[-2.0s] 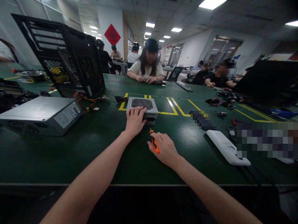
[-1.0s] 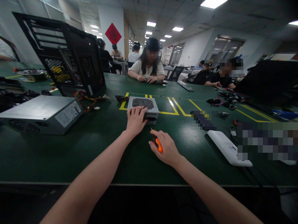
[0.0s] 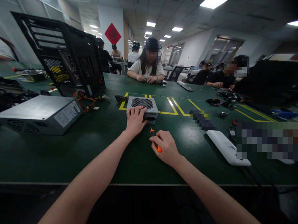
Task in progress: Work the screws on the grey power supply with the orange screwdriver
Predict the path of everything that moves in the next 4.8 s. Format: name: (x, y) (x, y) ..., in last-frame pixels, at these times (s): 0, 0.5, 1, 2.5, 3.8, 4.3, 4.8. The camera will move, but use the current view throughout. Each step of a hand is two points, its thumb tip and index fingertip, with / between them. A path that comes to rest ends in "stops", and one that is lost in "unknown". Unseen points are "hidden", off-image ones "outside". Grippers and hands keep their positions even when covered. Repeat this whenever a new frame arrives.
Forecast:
orange and black screwdriver: (156, 142) (151, 138) (153, 140) (152, 141) (154, 139) stops
right hand: (154, 142)/(151, 140) (150, 138)/(149, 136) (148, 142)/(148, 137) (148, 140)/(148, 137) (148, 140)/(150, 134) (149, 139)/(150, 136) (150, 139)/(150, 135)

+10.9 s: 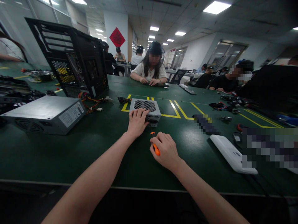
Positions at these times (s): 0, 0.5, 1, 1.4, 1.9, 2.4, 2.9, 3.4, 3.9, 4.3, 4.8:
left hand: (147, 122)/(149, 111) (147, 122)/(149, 111) (147, 122)/(149, 111) (147, 122)/(149, 112) (147, 122)/(149, 111) (147, 122)/(149, 112) (147, 122)/(151, 112) (148, 122)/(151, 120) stops

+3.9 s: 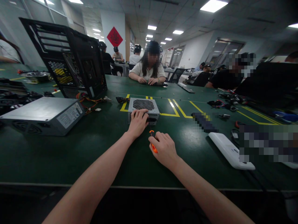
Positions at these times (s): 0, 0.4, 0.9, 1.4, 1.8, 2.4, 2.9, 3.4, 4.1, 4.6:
right hand: (152, 142)/(150, 141) (151, 142)/(150, 140) (152, 143)/(150, 142) (152, 143)/(150, 142) (151, 141)/(150, 139) (151, 142)/(150, 141) (152, 142)/(151, 141) (151, 142)/(150, 140) (152, 140)/(153, 135) (153, 140)/(153, 137)

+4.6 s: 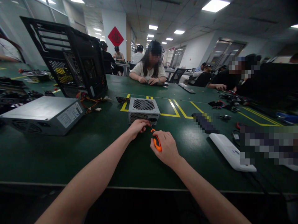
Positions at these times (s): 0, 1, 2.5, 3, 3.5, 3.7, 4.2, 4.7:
orange and black screwdriver: (156, 140) (162, 136) (161, 133) (157, 139) (153, 141) (155, 141) (156, 137) (157, 138)
left hand: (147, 125)/(151, 123) (147, 125)/(151, 123) (150, 121)/(155, 112) (150, 119)/(155, 112) (149, 119)/(154, 112) (149, 120)/(154, 112) (147, 123)/(149, 125) (148, 124)/(152, 123)
right hand: (153, 140)/(153, 137) (158, 136)/(159, 134) (157, 131)/(159, 130) (154, 139)/(153, 138) (153, 143)/(151, 141) (150, 141)/(151, 135) (152, 138)/(153, 133) (152, 138)/(152, 133)

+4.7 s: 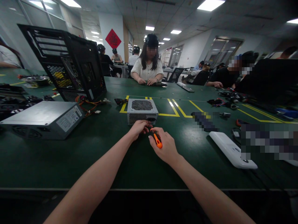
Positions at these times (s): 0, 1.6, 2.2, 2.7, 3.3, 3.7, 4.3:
orange and black screwdriver: (156, 138) hidden (170, 143) (161, 145) stops
left hand: (147, 125)/(151, 124) (129, 111)/(130, 111) (149, 130)/(152, 132) (150, 129)/(154, 127) stops
right hand: (151, 138)/(151, 134) (160, 123)/(157, 116) (166, 145)/(164, 136) (159, 145)/(156, 139) (159, 146)/(156, 139) (159, 145)/(156, 139) (159, 144)/(158, 137)

